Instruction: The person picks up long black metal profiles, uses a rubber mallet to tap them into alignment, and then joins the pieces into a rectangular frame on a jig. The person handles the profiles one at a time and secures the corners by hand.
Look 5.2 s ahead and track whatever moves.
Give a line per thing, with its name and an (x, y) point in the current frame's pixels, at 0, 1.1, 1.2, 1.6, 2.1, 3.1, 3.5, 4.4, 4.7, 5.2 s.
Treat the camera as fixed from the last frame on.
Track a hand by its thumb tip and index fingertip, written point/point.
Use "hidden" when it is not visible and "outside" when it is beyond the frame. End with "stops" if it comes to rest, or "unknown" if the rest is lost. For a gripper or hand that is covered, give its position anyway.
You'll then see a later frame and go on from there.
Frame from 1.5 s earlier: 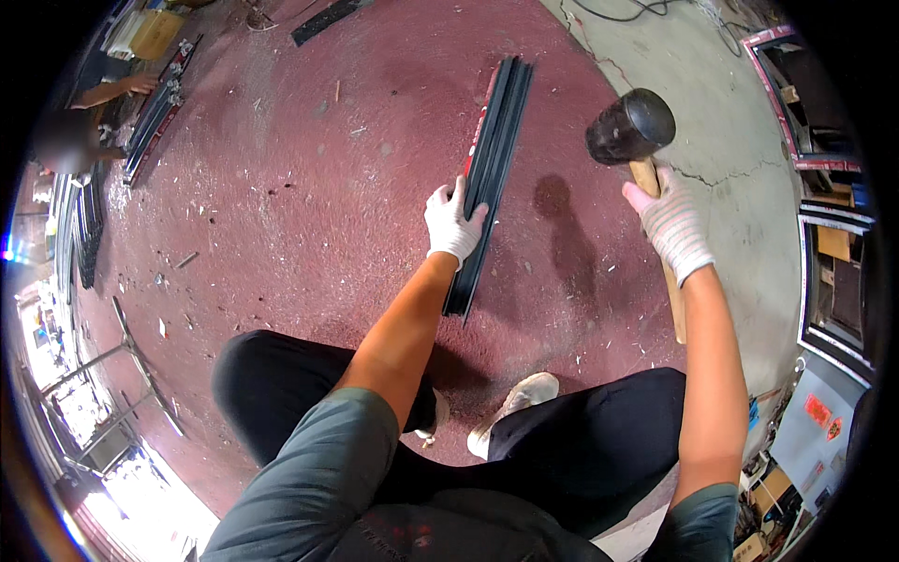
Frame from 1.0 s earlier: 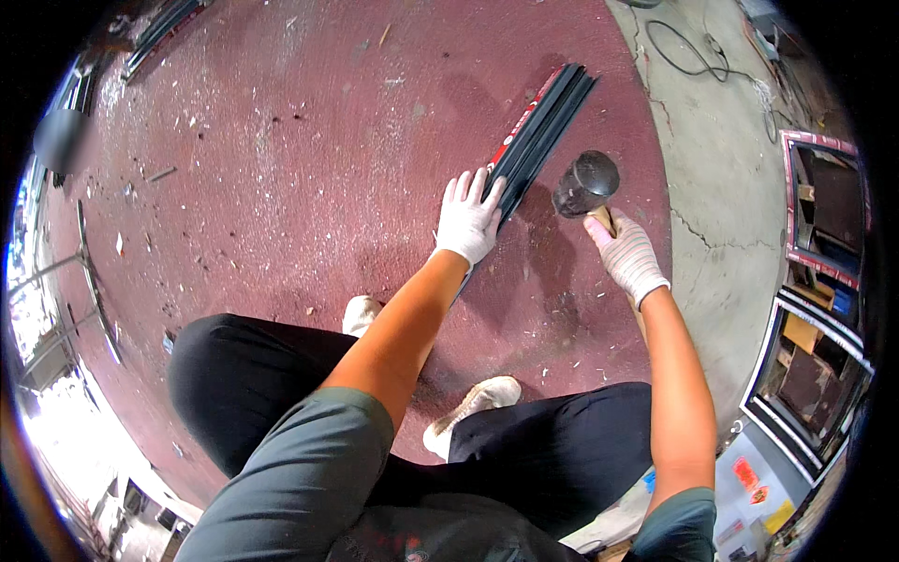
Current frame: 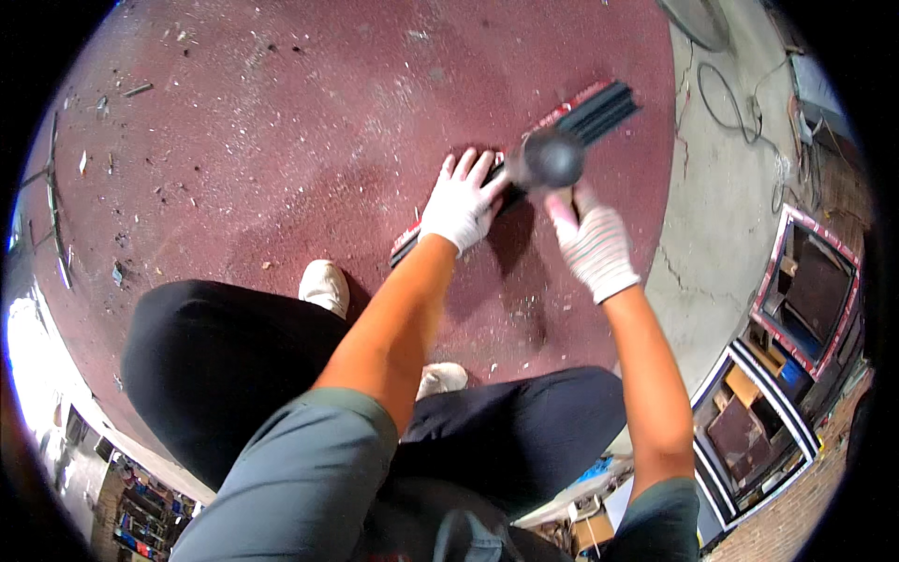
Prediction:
black metal profile with red tape: (508, 171) (515, 167) (519, 171) (527, 171) (534, 171) (519, 166) (537, 163) (649, 154) (629, 148) (644, 112)
rubber mallet with wooden handle: (565, 200) (657, 138) (650, 154) (654, 166) (683, 163) (672, 257) (658, 299) (661, 253) (657, 273) (656, 283)
left hand: (498, 203)/(507, 174) (500, 192)/(516, 164) (503, 198)/(519, 170) (500, 196)/(518, 171) (500, 193)/(518, 167) (502, 190)/(523, 165) (496, 210)/(520, 160) (716, 137)/(656, 108) (701, 54)/(684, 99) (693, 5)/(692, 55)
right hand: (554, 193)/(569, 184) (641, 131)/(648, 133) (638, 148)/(647, 150) (643, 149)/(655, 153) (666, 137)/(672, 139) (696, 223)/(666, 245) (693, 270)/(658, 285) (696, 239)/(670, 229) (686, 257)/(662, 254) (689, 261)/(666, 257)

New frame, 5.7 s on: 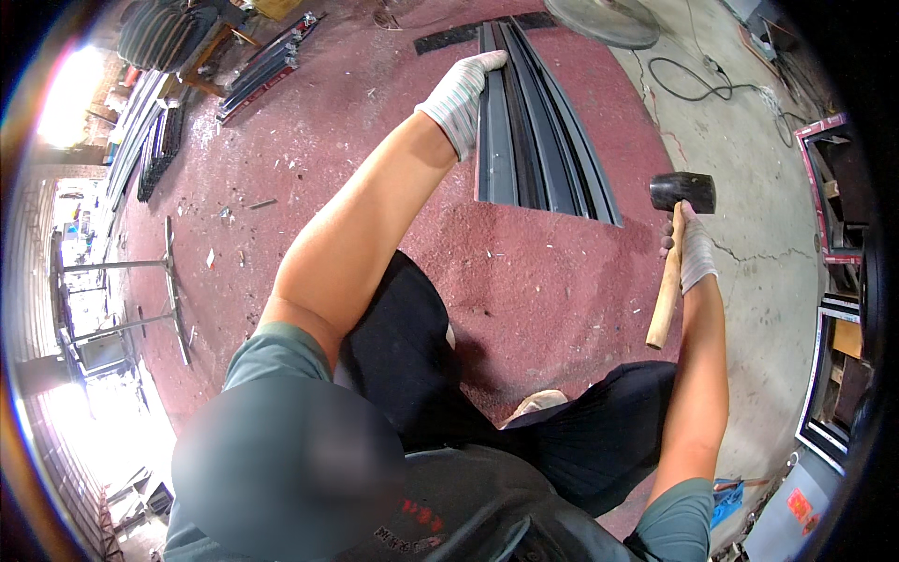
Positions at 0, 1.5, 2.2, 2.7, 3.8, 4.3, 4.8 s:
black metal profile with red tape: (531, 115) (539, 191) (540, 193) (540, 189) (539, 185) (548, 193) (546, 185)
rubber mallet with wooden handle: (677, 239) (615, 246) (556, 232) (520, 242) (546, 240) (530, 240) (524, 212)
left hand: (504, 58)/(521, 77) (539, 243)/(526, 215) (532, 241)/(527, 229) (531, 244)/(525, 227) (532, 230)/(515, 214) (534, 238)/(531, 235) (545, 243)/(528, 220)
right hand: (684, 199)/(671, 213) (598, 240)/(609, 244) (551, 233)/(561, 222) (525, 241)/(535, 217) (545, 250)/(560, 237) (530, 249)/(546, 228) (528, 222)/(542, 206)

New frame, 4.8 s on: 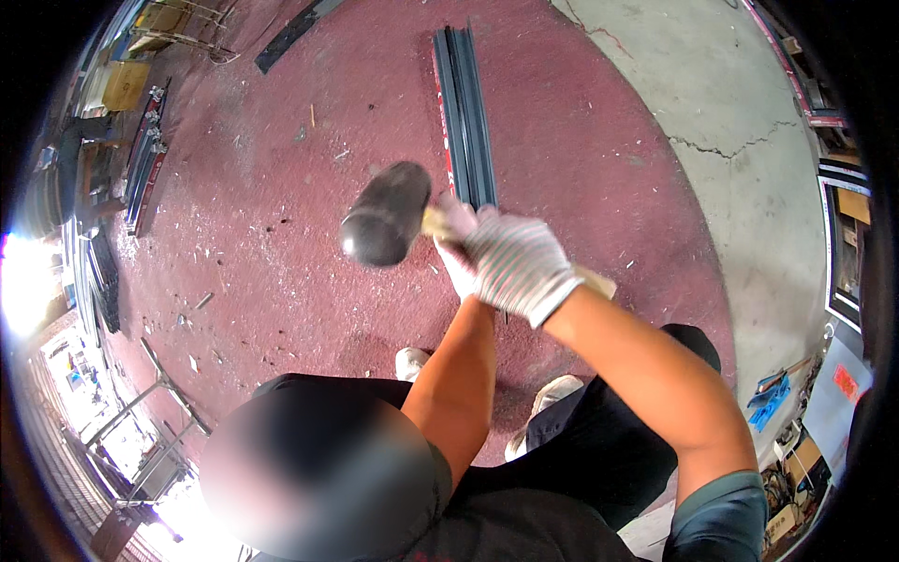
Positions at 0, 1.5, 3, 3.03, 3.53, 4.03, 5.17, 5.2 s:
black metal profile with red tape: (469, 157) (474, 182) (481, 138) (483, 139) (497, 174) (486, 178) (489, 164) (491, 164)
rubber mallet with wooden handle: (447, 232) (650, 136) (622, 175) (622, 176) (628, 165) (619, 193) (531, 241) (524, 245)
left hand: (494, 231)/(465, 208) (509, 263)/(427, 221) (466, 141)/(484, 171) (467, 142)/(485, 172) (504, 229)/(476, 226) (500, 261)/(466, 236) (509, 246)/(465, 243) (508, 249)/(466, 244)
right hand: (457, 245)/(468, 209) (649, 80)/(630, 99) (599, 145)/(596, 162) (600, 145)/(598, 162) (598, 135)/(606, 157) (588, 170)/(597, 176) (533, 258)/(554, 248) (532, 261)/(553, 249)

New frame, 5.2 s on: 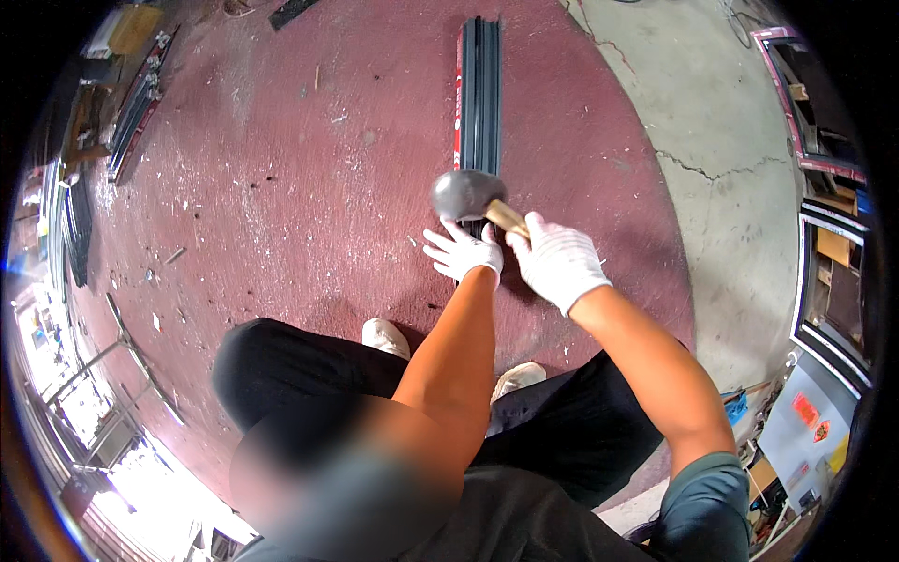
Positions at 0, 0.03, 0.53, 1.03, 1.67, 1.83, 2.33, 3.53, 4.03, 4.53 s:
black metal profile with red tape: (478, 148) (480, 148) (452, 139) (482, 147) (476, 151) (481, 155) (471, 149) (529, 127) (520, 129) (490, 139)
rubber mallet with wooden handle: (513, 222) (506, 224) (426, 264) (476, 233) (615, 171) (625, 169) (619, 139) (611, 184) stops
left hand: (486, 229)/(443, 221) (486, 231)/(444, 223) (454, 226)/(420, 232) (482, 228)/(440, 219) (485, 218)/(436, 208) (494, 229)/(439, 210) (491, 220)/(409, 175) (499, 100)/(519, 127) (493, 108)/(512, 132) (471, 119)/(494, 145)
right hand: (514, 238)/(535, 232) (513, 240)/(534, 232) (451, 271)/(449, 222) (492, 260)/(501, 229) (610, 148)/(601, 169) (624, 143)/(609, 165) (611, 116)/(602, 136) (592, 167)/(597, 183) (589, 164)/(591, 177) (592, 166)/(595, 175)

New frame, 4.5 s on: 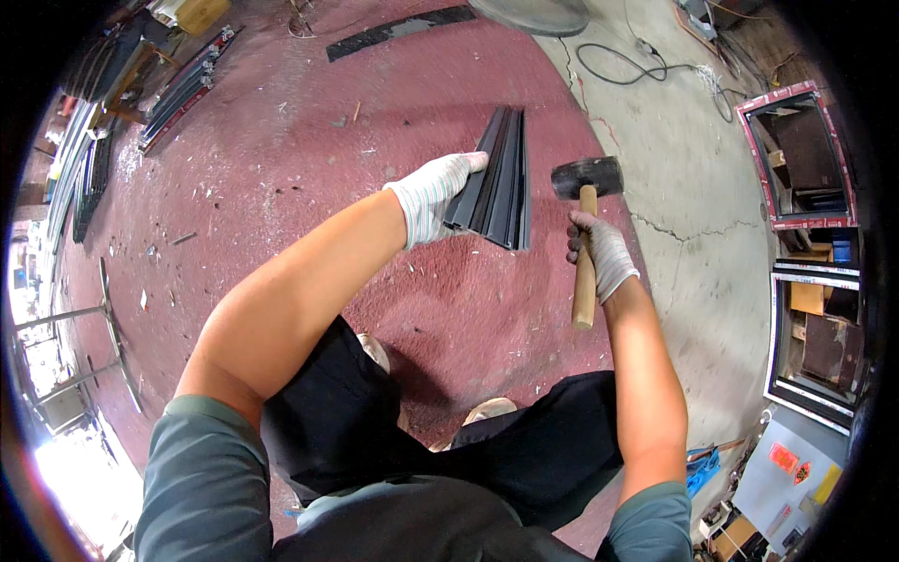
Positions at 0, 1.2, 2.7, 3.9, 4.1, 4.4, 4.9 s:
black metal profile with red tape: (499, 174) (481, 221) (480, 213) (479, 217) (477, 215) (483, 222) (505, 213)
rubber mallet with wooden handle: (587, 222) (584, 235) (473, 253) (587, 217) (600, 215) (610, 217) (617, 202)
left hand: (488, 157)/(501, 180) (469, 266)/(440, 264) (469, 279)/(437, 271) (469, 272)/(438, 247) (457, 280)/(442, 257) (476, 321)/(432, 275) (518, 297)/(447, 246)
right hand: (572, 210)/(574, 219) (566, 213)/(570, 221) (482, 283)/(496, 267) (573, 204)/(574, 222) (592, 189)/(584, 203) (604, 191)/(592, 201) (611, 182)/(598, 198)

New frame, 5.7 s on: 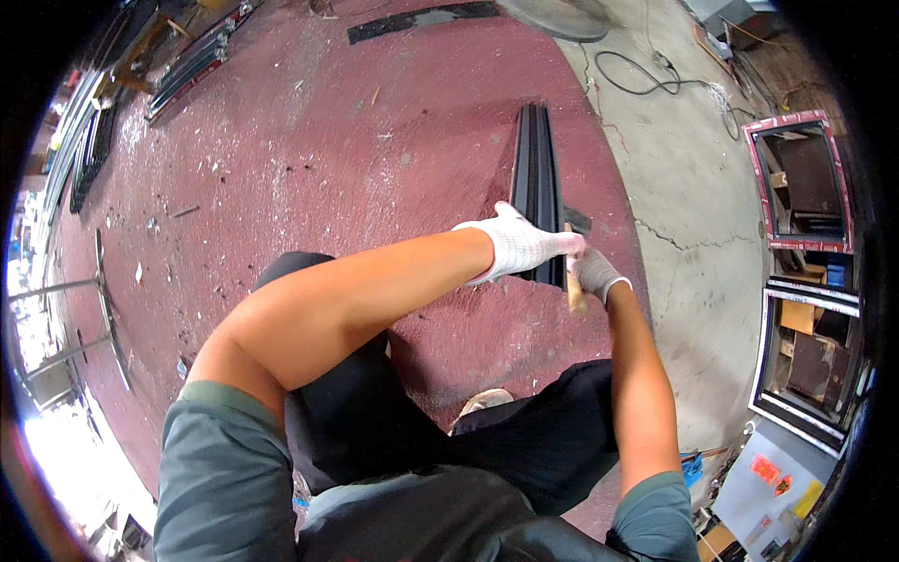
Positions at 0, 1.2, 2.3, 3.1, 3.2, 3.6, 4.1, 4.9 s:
black metal profile with red tape: (537, 190) outside hidden hidden hidden hidden hidden hidden
rubber mallet with wooden handle: (575, 253) (567, 275) stops
left hand: (583, 247)/(490, 214) outside unknown
right hand: (565, 261)/(568, 256) outside/(462, 502) unknown

